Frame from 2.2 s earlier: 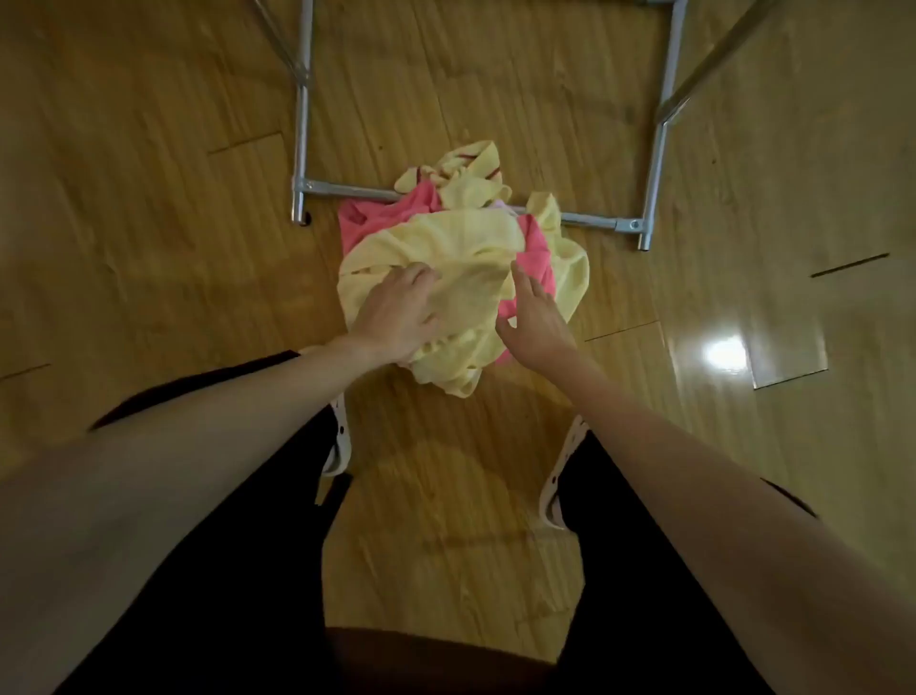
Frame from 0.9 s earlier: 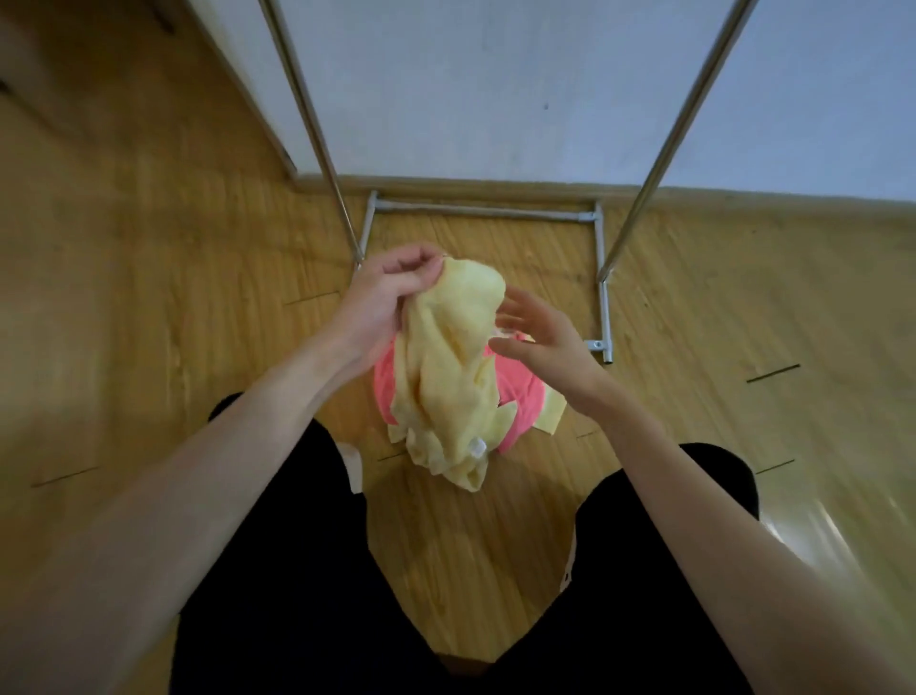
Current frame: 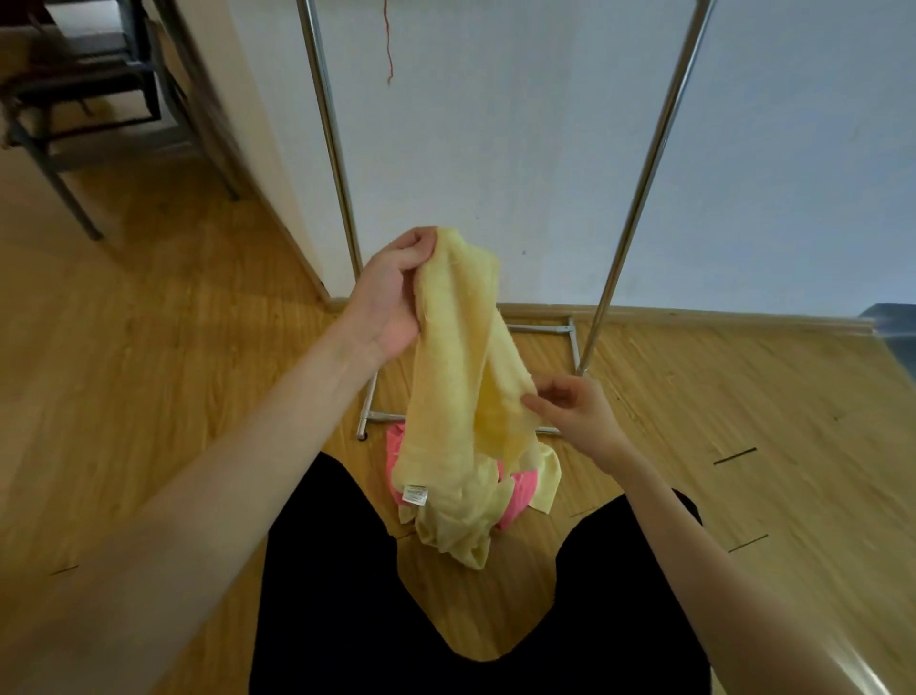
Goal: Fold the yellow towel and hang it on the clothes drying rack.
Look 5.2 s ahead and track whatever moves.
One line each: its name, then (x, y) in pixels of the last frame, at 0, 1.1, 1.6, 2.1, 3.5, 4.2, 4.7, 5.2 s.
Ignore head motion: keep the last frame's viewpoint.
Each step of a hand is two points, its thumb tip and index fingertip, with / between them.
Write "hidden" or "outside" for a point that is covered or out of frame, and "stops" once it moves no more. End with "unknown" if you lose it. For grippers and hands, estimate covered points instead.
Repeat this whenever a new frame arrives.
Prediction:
yellow towel: (458, 373) (485, 361) (500, 374) (480, 386) (455, 397) (448, 405) (455, 396) (485, 401)
left hand: (443, 239)/(448, 237) (421, 244)/(428, 242) (481, 408)/(474, 375) (452, 335)/(464, 336) (459, 282)/(458, 313) (471, 277)/(470, 297) (450, 275)/(449, 292) (430, 304)/(422, 322)
right hand: (524, 397)/(523, 398) (568, 248)/(558, 291) (507, 224)/(513, 225) (566, 238)/(566, 231) (546, 379)/(540, 377) (478, 415)/(454, 410) (483, 404)/(491, 406) (560, 343)/(565, 347)

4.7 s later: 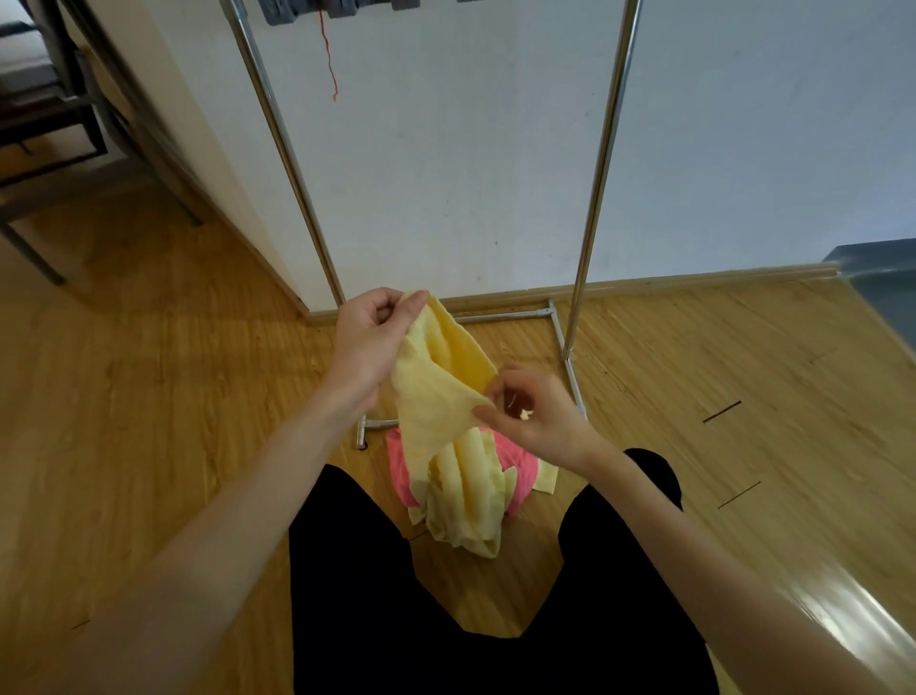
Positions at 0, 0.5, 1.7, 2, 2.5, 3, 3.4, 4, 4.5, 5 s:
yellow towel: (447, 408) (476, 410) (517, 412) (508, 404) (502, 421) (512, 439) (487, 444) (479, 425) (494, 399) (490, 370)
left hand: (425, 293)/(426, 310) (410, 323)/(405, 341) (449, 353)/(449, 346) (450, 339)/(455, 318) (442, 442)/(484, 424) (477, 405)/(488, 417) (496, 346)/(502, 347) (500, 328)/(496, 324) (526, 272)/(518, 267) (475, 396)/(476, 372)
right hand: (474, 411)/(483, 412) (539, 345)/(544, 348) (596, 324)/(597, 319) (603, 295)/(616, 270) (545, 308)/(545, 275) (531, 313)/(520, 298) (518, 312)/(519, 305) (516, 325)/(502, 313) (527, 285)/(524, 261) (516, 273)/(506, 252)

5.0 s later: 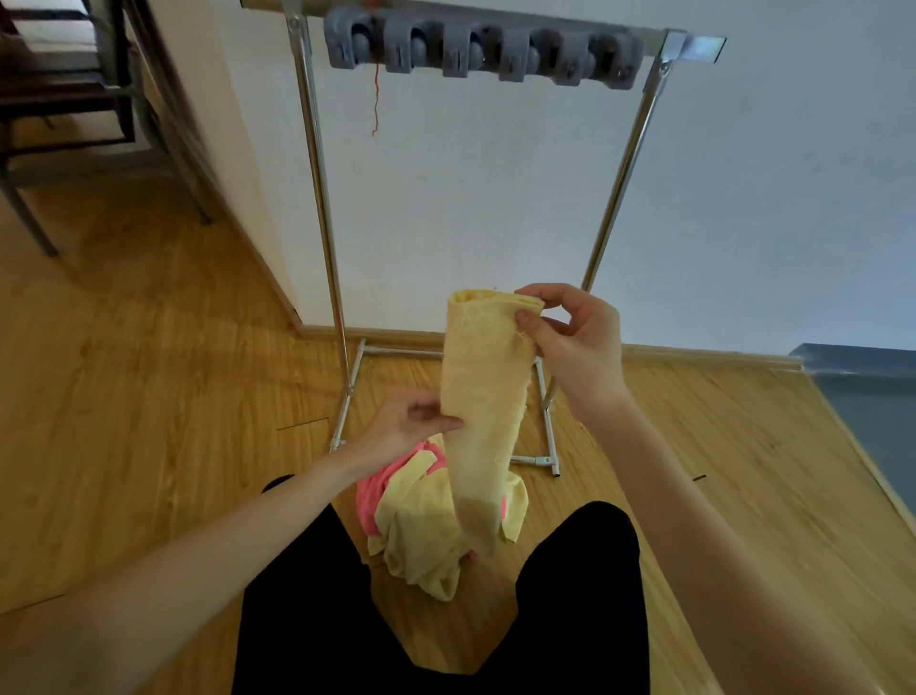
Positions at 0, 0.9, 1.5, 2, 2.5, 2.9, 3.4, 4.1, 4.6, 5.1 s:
yellow towel: (484, 401) (459, 426) (464, 442) (509, 375) (609, 200) (689, 1) (706, 4) (632, 96) (612, 158) (604, 170)
left hand: (463, 425)/(468, 402) (493, 389)/(487, 401) (494, 400)/(489, 409) (466, 353)/(476, 341) (531, 203)/(570, 186) (592, 31)/(614, 10) (616, 66)/outside (562, 149)/(608, 88) (596, 142)/(609, 80) (565, 208)/(578, 186)
right hand: (522, 316)/(516, 296) (555, 445)/(559, 410) (493, 429)/(498, 429) (587, 363)/(596, 365) (679, 215)/(635, 218) (754, 46)/(732, 25) (725, 79)/(716, 49) (646, 146)/(640, 116) (641, 178)/(627, 141) (620, 190)/(648, 132)

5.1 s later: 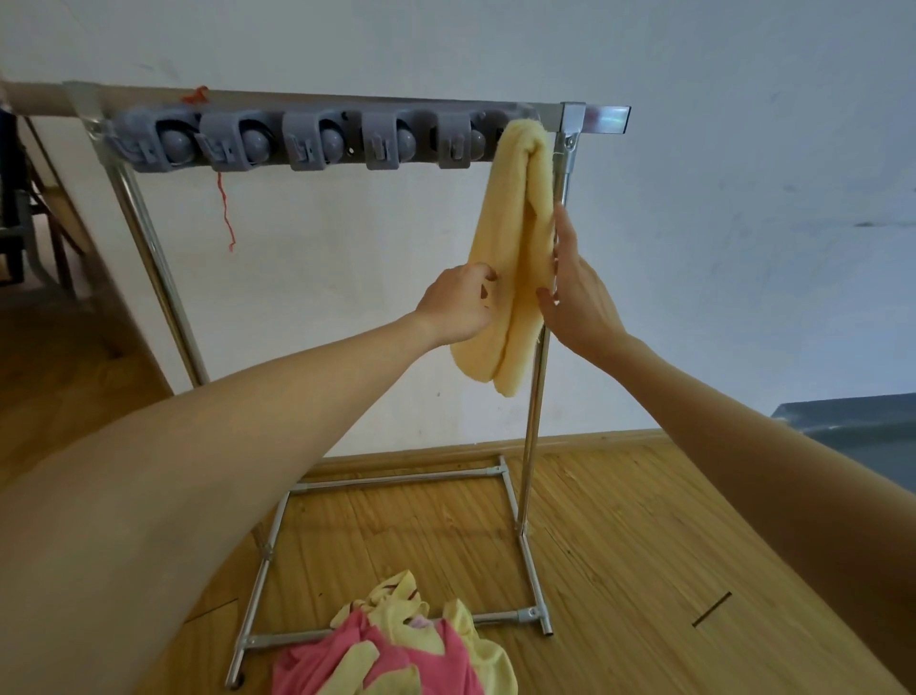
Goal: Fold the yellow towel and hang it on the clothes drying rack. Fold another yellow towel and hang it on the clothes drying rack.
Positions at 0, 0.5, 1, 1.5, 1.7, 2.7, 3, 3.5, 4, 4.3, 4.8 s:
yellow towel: (515, 258) (291, 489) stops
yellow towel: (375, 676) (375, 676) (375, 676) (375, 676) (375, 676) outside outside outside outside outside outside
left hand: (480, 309)/(493, 280) (395, 455)/(403, 411) outside outside outside/(333, 689) (336, 662)/(345, 657) (324, 664)/(332, 693) (190, 641)/(229, 638) (83, 667)/(109, 672) outside outside
right hand: (545, 279)/(563, 206) (524, 488)/(515, 407) outside/(433, 667) outside/(405, 664) outside/(390, 648) outside/(388, 662) outside/(346, 687) outside outside outside outside

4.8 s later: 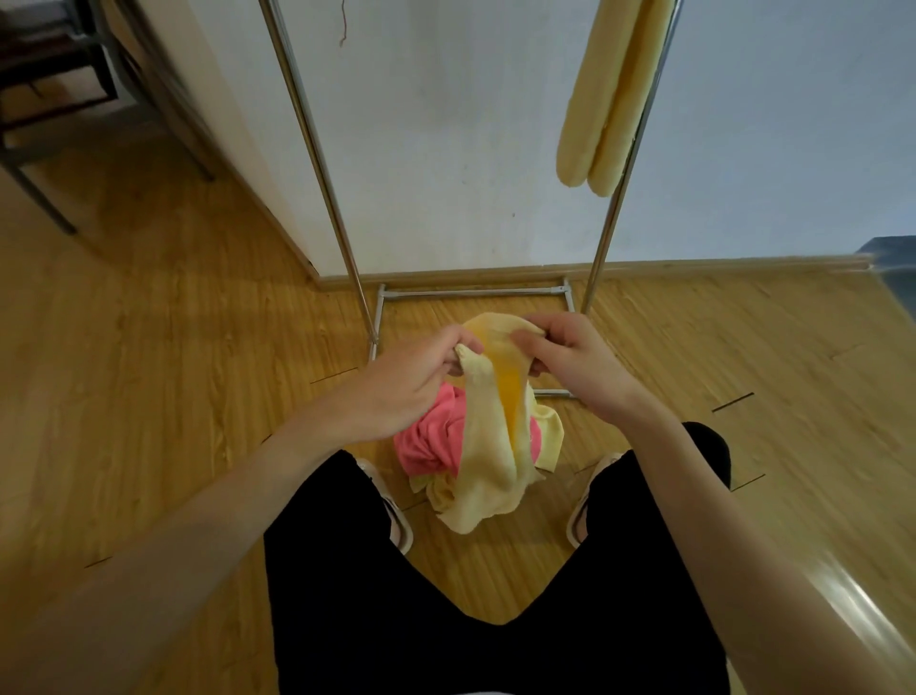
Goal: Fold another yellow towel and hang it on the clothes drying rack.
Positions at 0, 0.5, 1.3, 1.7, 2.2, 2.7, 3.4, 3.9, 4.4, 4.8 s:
yellow towel: (494, 416) (479, 419) (482, 420) (486, 415) (507, 415) (526, 396) (542, 352) (532, 391) (532, 393) (506, 396)
left hand: (451, 357)/(481, 347) (475, 353)/(480, 350) (487, 336)/(487, 327) (484, 344)/(486, 331) (455, 382)/(462, 334) (458, 345)/(466, 327) (488, 295)/(478, 263) (473, 366)/(518, 365) (523, 340)/(550, 357) (546, 280)/(525, 278)
right hand: (516, 334)/(517, 353) (506, 339)/(490, 345) (494, 349)/(476, 332) (506, 333)/(494, 320) (534, 338)/(523, 335) (604, 317)/(592, 317) (652, 233)/(631, 219) (587, 247)/(565, 237) (571, 258)/(562, 242) (546, 274)/(544, 251)

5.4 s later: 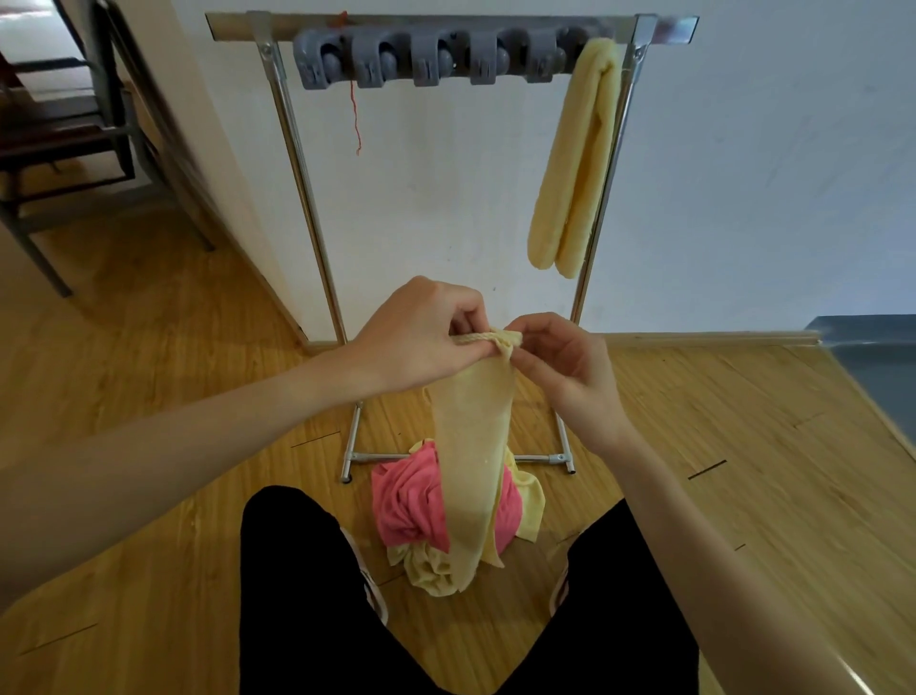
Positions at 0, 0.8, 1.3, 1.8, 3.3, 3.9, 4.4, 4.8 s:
yellow towel: (472, 444) (496, 415) (469, 414) (490, 405) (563, 261) outside (639, 1) (617, 40)
left hand: (504, 345)/(489, 337) (474, 336)/(469, 330) (459, 402)/(455, 368) (461, 471)/(455, 473) (533, 236)/(549, 238) outside (558, 52)/outside (557, 87)/(599, 20)
right hand: (506, 354)/(505, 333) (518, 328)/(517, 296) (495, 311)/(488, 308) (547, 292)/(540, 291) (624, 255)/(630, 240) outside (705, 47)/(681, 39) (667, 117)/(648, 93)

